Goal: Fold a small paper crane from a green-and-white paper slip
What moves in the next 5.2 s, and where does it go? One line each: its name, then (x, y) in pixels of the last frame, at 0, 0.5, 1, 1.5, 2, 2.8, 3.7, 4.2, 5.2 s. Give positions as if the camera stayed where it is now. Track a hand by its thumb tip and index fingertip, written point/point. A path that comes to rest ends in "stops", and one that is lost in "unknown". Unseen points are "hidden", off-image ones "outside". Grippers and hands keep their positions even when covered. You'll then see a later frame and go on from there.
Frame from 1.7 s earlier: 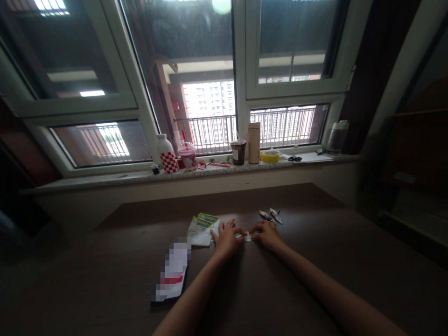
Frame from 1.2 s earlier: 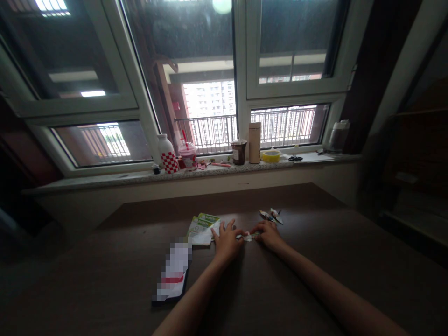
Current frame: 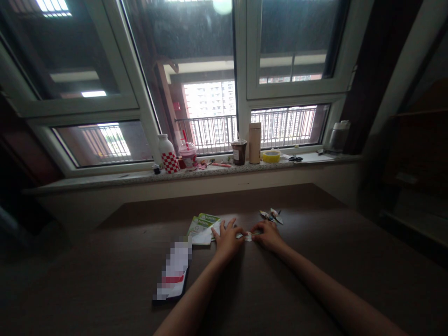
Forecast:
right hand: (254, 237)/(251, 231) (256, 238)/(251, 231) (254, 237)/(250, 232) (252, 236)/(250, 230) (251, 234)/(250, 232) (254, 236)/(251, 238) (250, 239)/(249, 240) (250, 237)/(250, 238) (251, 236)/(253, 237)

